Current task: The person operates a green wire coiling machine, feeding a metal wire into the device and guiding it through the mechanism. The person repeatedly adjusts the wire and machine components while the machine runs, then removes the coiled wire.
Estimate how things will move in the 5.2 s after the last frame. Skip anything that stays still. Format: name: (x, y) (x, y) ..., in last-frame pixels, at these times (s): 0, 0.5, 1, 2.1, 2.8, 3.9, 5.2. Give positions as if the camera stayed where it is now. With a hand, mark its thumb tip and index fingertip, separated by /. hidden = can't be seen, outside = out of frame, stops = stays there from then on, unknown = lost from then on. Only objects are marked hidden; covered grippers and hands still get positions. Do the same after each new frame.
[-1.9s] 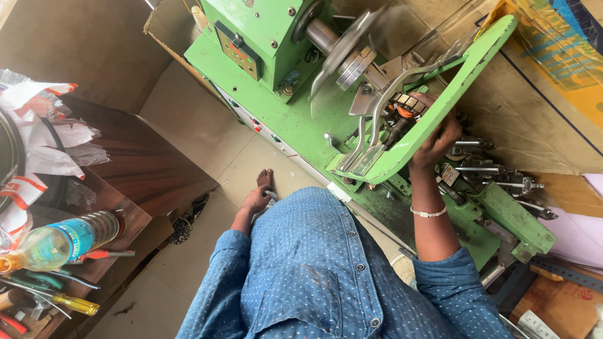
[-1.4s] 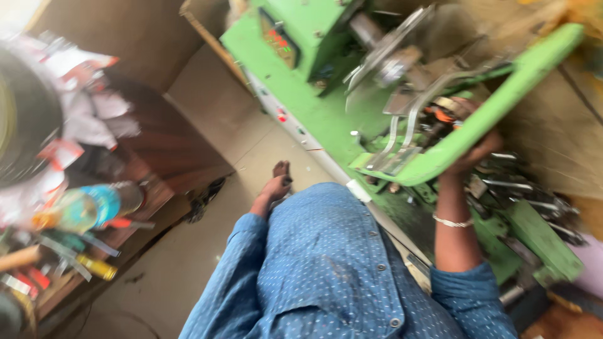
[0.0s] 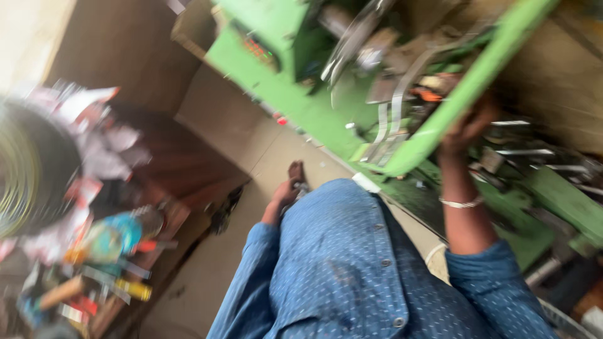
stator core with orange insulation and copper windings: (433, 89) (438, 99) (438, 96) (444, 101) (447, 101) (440, 100) (429, 96)
left hand: (303, 188)/(304, 179) (301, 189)/(302, 183) (303, 191)/(304, 185) (300, 191)/(303, 187) (301, 192)/(303, 188) (302, 193)/(303, 187) (313, 112)/(318, 89)
right hand: (477, 102)/(456, 84) (479, 106)/(452, 86) (462, 106)/(450, 83) (451, 117)/(453, 86) (454, 113)/(455, 86) (460, 117)/(452, 86) (575, 169)/(554, 157)

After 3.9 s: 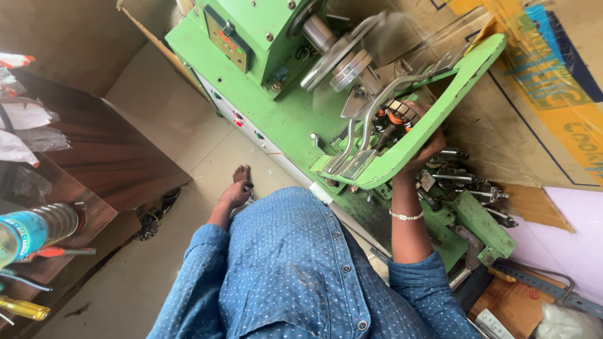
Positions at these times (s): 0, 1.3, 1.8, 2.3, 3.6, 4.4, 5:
stator core with orange insulation and copper windings: (399, 114) (390, 109) (390, 109) (390, 109) (390, 109) (386, 106) (393, 115)
steel winding flyer with curved arm: (347, 66) (347, 66) (340, 55) (340, 53) (326, 55) (333, 56) (330, 52)
chrome lever handle: (459, 280) (459, 280) (459, 280) (426, 275) (483, 272) hidden hidden
left hand: (253, 191)/(254, 185) (287, 109)/(294, 86) (330, 81)/(338, 74) (332, 82)/(332, 68) (304, 170)/(330, 140) (308, 161)/(332, 137) (306, 128)/(317, 95)
right hand: (418, 131)/(411, 102) (495, 185)/(480, 173) (478, 304)/(467, 295) (440, 296)/(445, 289) (527, 296)/(521, 297) (379, 97)/(381, 91) (404, 119)/(397, 100)

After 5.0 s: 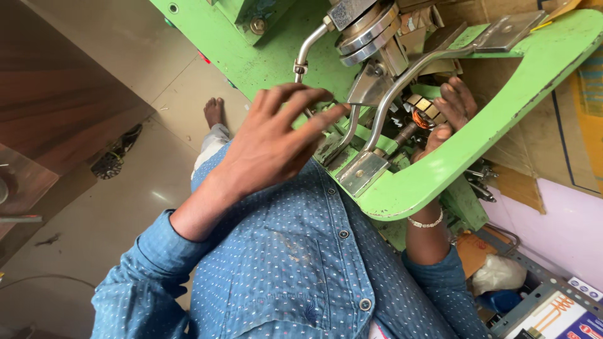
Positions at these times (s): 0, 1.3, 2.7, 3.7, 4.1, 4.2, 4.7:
stator core with orange insulation and copper windings: (426, 112) (427, 108) (417, 106) (422, 105) (419, 106) stops
chrome lever handle: hidden (457, 250) (434, 260) stops
left hand: (317, 136)/(339, 103) (207, 88)/(253, 94) outside (312, 65)/outside (286, 50)/outside (264, 46)/(249, 7) (209, 65)/(230, 30)
right hand: (444, 134)/(437, 99) (492, 243)/(477, 242) (398, 121)/(431, 95) (407, 122)/(442, 97) (417, 131)/(418, 108) (419, 135)/(416, 109) (406, 143)/(394, 128)

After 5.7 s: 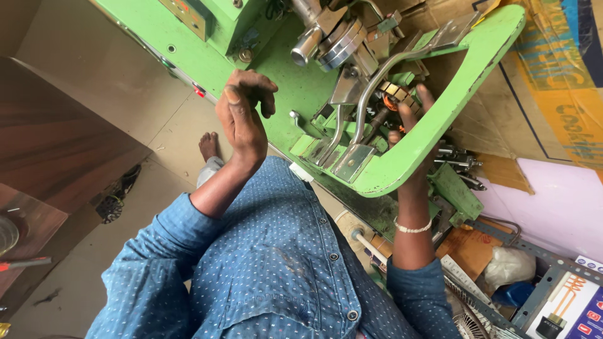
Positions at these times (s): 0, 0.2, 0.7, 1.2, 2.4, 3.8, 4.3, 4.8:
stator core with orange insulation and copper windings: (400, 98) (396, 103) (394, 102) (394, 109) (401, 99) (390, 104) (388, 104) (392, 108)
steel winding flyer with curved arm: (336, 41) (336, 41) (336, 41) (313, 61) (338, 43) stops
left hand: (225, 95)/(267, 89) (229, 89)/(269, 82) (247, 57)/(285, 46) (382, 100)/(365, 74) (144, 81)/(150, 70) (224, 162)/(221, 158) (236, 162)/(234, 157) (232, 166)/(228, 160)
right hand: (394, 127)/(398, 104) (390, 126)/(388, 101) (399, 120)/(385, 110) (386, 110)/(409, 94) (387, 119)/(416, 94) (382, 134)/(391, 115) (377, 135)/(393, 113) (382, 133)/(391, 114)

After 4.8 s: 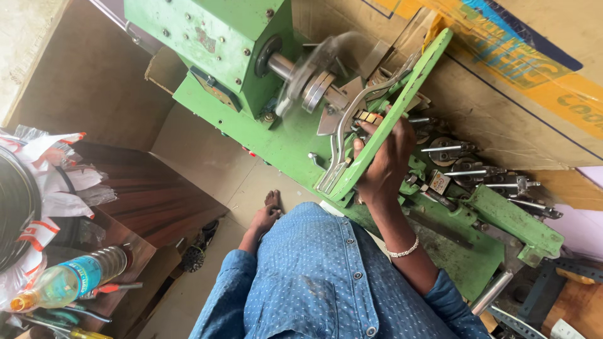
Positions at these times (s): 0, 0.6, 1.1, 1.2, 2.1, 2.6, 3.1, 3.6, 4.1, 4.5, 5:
stator core with orange insulation and copper windings: (369, 120) (369, 119) (374, 114) (374, 114) (371, 115) (367, 116) (375, 118) (375, 118) (374, 121) (382, 124) (374, 122)
left hand: (282, 209)/(280, 205) (253, 190)/(257, 184) (195, 168)/(220, 140) (198, 168)/(224, 140) (256, 223)/(255, 222) (273, 207)/(271, 208) (266, 212)/(264, 210) (263, 213)/(263, 211) (263, 208)/(262, 210) (261, 202)/(264, 209) (259, 199)/(263, 207)
right hand: (358, 139)/(366, 124) (354, 139)/(366, 124) (357, 136)/(368, 119) (358, 136)/(368, 118) (365, 133)/(364, 120) (364, 136)/(362, 121) (381, 140)/(379, 124) (416, 146)/(408, 130) (389, 151)/(395, 136) (389, 159)/(399, 139) (374, 162)/(396, 138)

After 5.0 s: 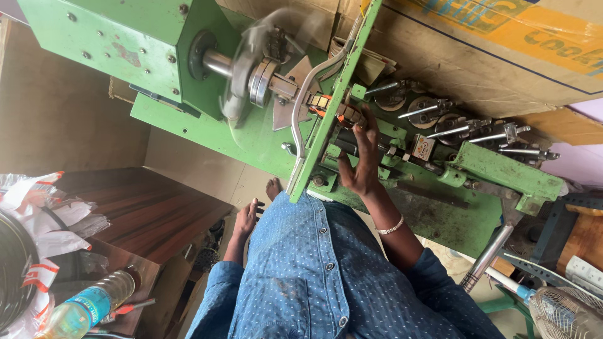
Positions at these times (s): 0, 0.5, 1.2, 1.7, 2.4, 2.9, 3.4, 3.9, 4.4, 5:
left hand: (255, 198)/(262, 204) (253, 196)/(262, 202) (255, 188)/(264, 195) (250, 199)/(261, 205) (250, 199)/(260, 205) (251, 201)/(263, 206) (255, 202)/(267, 207) (267, 207)/(267, 208) stops
right hand: (345, 150)/(358, 124) (352, 143)/(352, 125) (360, 144)/(370, 120) (374, 132)/(356, 107) (389, 99)/(369, 80) (375, 81)/(355, 78) (367, 86)/(349, 87) (371, 87)/(355, 86) (375, 91)/(359, 88) (373, 84)/(363, 84)

